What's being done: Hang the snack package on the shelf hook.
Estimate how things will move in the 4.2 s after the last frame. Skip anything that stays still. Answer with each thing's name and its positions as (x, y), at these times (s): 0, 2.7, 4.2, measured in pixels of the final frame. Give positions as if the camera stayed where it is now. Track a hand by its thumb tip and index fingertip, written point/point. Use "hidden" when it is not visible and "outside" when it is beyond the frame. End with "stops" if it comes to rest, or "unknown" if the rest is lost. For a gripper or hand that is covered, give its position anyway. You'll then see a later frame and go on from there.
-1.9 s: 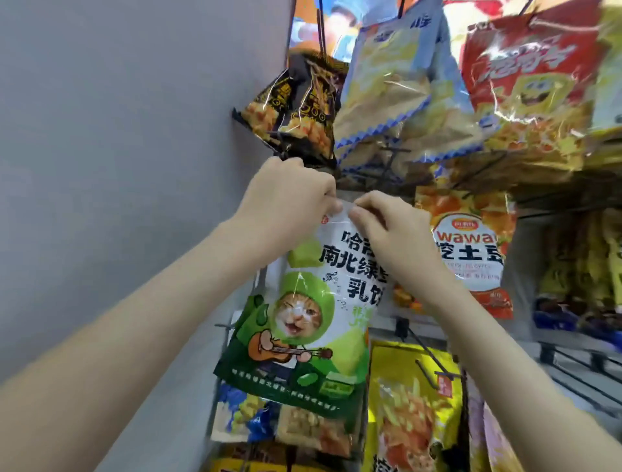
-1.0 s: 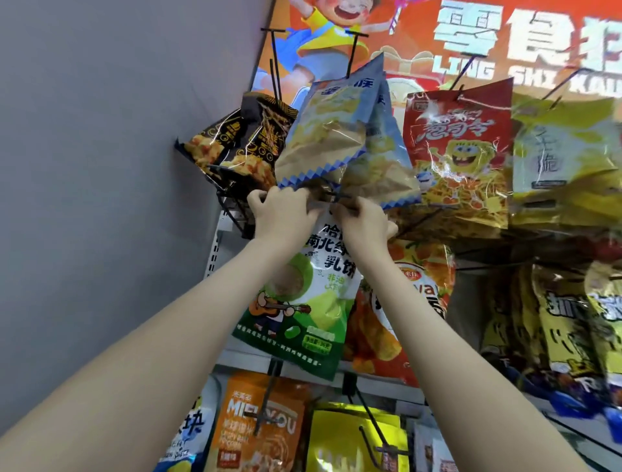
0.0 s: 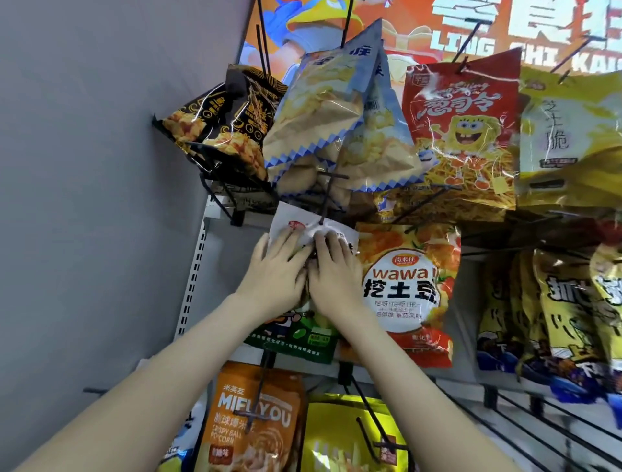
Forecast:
green and white mung bean snack pouch: (306, 282) hidden (323, 255)

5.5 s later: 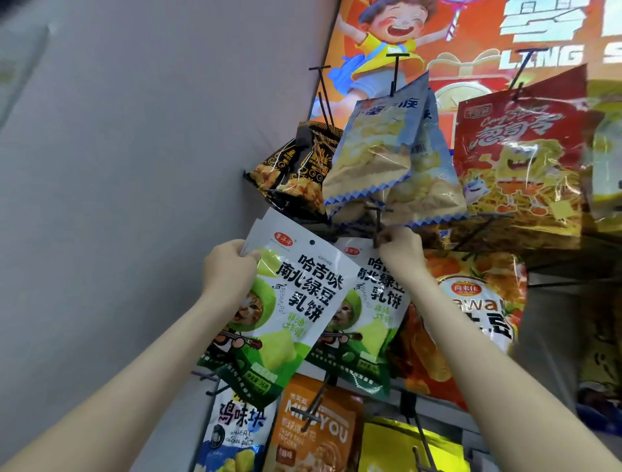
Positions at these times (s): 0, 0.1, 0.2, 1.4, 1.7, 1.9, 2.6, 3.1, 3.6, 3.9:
pair of green and white snack pouches: (280, 307) (275, 310) (270, 314) (249, 367) (218, 383) (204, 384) (332, 301) (349, 299) (360, 308) (365, 311)
left hand: (253, 250)/(253, 262) (248, 254)/(246, 265) (242, 258)/(236, 268) (241, 303)/(251, 303) (209, 295)/(219, 303) (203, 291)/(207, 304) (329, 227)/(311, 250) (338, 232)/(333, 252) (358, 280)/(353, 249) (372, 295)/(366, 270)
right hand: (388, 242)/(376, 241) (390, 249)/(386, 233) (390, 263)/(388, 240) (299, 302)/(303, 306) (262, 296)/(271, 306) (255, 290)/(261, 305) (366, 232)/(363, 237) (376, 222)/(372, 229) (406, 268)/(395, 254) (372, 287)/(383, 261)

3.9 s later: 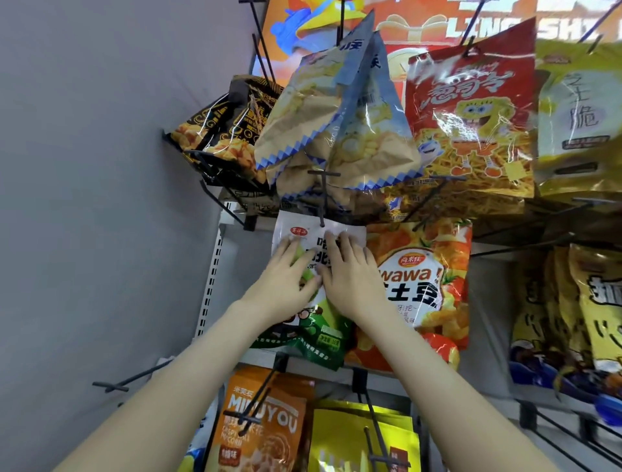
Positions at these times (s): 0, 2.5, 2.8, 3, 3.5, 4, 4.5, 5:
pair of green and white snack pouches: (313, 290) hidden hidden hidden hidden hidden (316, 277) (316, 277)

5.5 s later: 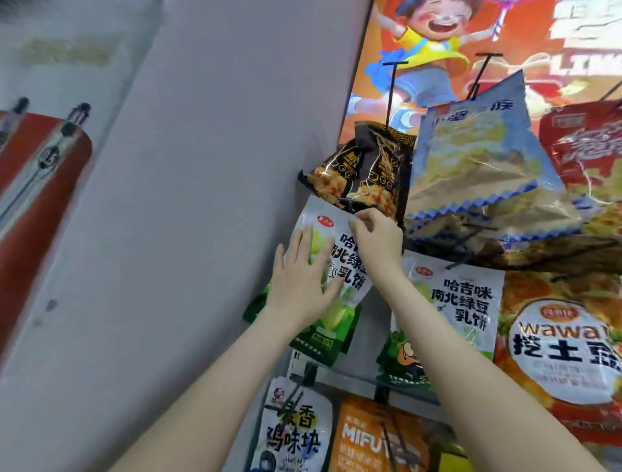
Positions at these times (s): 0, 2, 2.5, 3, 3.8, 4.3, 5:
green and white mung bean snack pouches: (319, 280) (358, 402) hidden hidden hidden hidden hidden
left hand: (341, 273)/(330, 230) outside unknown
right hand: (355, 217)/(351, 218) outside unknown

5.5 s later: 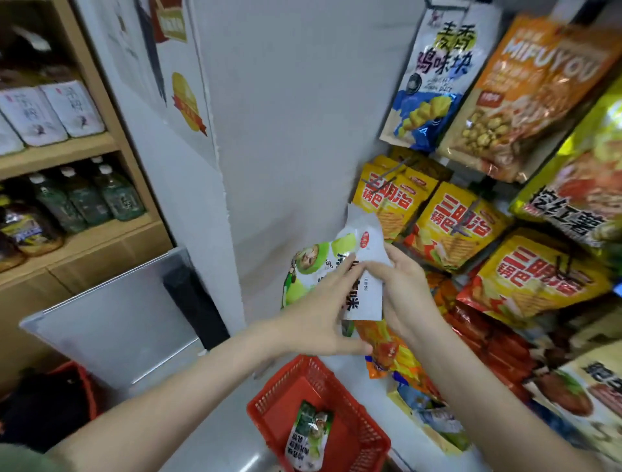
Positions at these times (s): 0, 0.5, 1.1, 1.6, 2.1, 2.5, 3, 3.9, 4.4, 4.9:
green and white mung bean snack pouch: (330, 268) (350, 311) (331, 332) (336, 344) (343, 359) (345, 363) (364, 343) (459, 16) outside outside
green and white mung bean snack pouch: (362, 297) (349, 301) (305, 307) (308, 322) (302, 343) (298, 346) (321, 321) (349, 71) outside outside
left hand: (369, 342)/(364, 263) (334, 274)/(336, 269) (318, 272)/(319, 270) (324, 282)/(326, 276) (320, 291)/(325, 290) (316, 285)/(322, 284) (337, 263)/(341, 271) outside outside outside
right hand: (365, 266)/(358, 239) (367, 255)/(371, 226) (363, 266)/(368, 269) (378, 288)/(385, 282) (375, 305)/(375, 304) (372, 290)/(371, 295) (410, 268)/(400, 275) outside outside outside

